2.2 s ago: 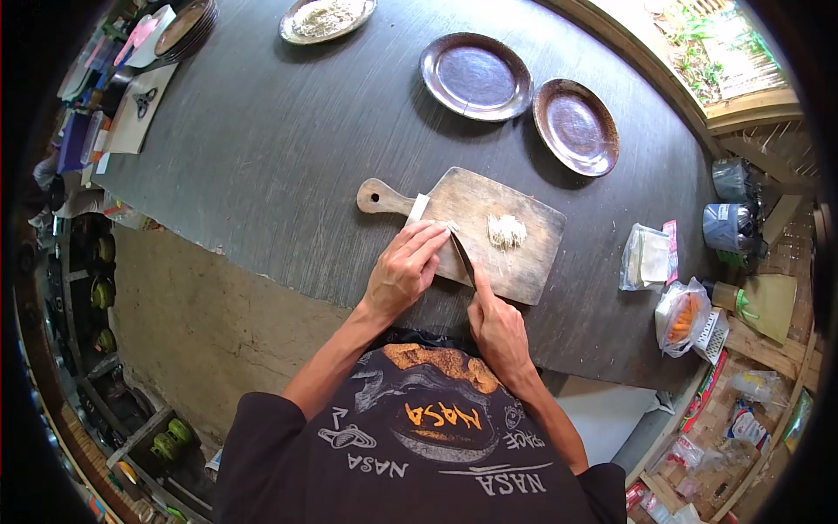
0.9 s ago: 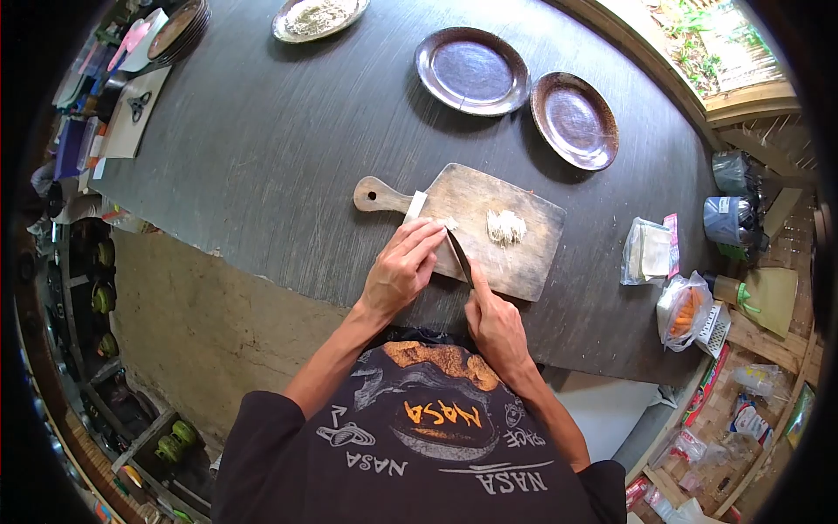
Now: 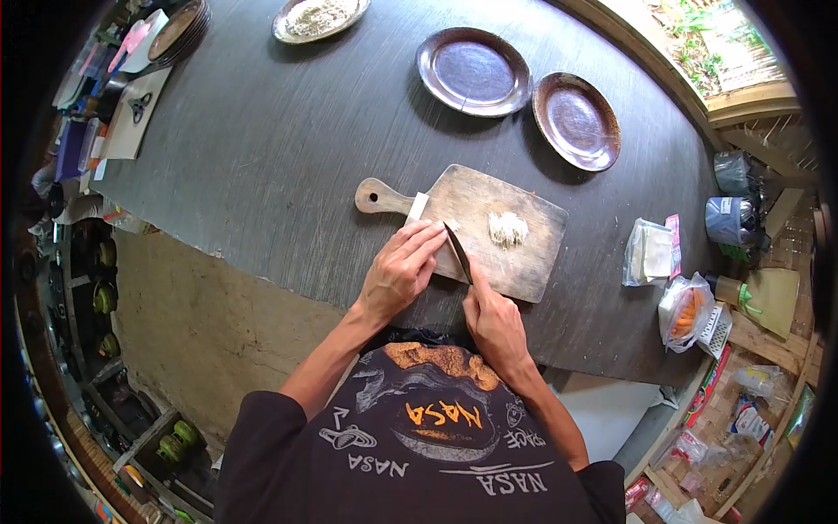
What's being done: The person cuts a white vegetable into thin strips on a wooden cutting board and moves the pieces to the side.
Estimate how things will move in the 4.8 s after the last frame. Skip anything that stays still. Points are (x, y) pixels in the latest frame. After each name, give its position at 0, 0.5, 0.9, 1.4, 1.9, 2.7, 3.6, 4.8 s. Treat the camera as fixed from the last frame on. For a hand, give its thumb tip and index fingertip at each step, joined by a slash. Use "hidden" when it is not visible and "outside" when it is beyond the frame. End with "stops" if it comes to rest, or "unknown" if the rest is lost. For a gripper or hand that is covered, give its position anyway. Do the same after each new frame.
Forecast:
kitchen knife with dark blade: (458, 249) (461, 251) (470, 251) (481, 253) (484, 246) (464, 240) stops
right hand: (468, 294)/(473, 249) (472, 297)/(478, 253) (479, 294)/(488, 250) (486, 294)/(495, 251) (489, 286)/(500, 244) (474, 283)/(477, 237) stops

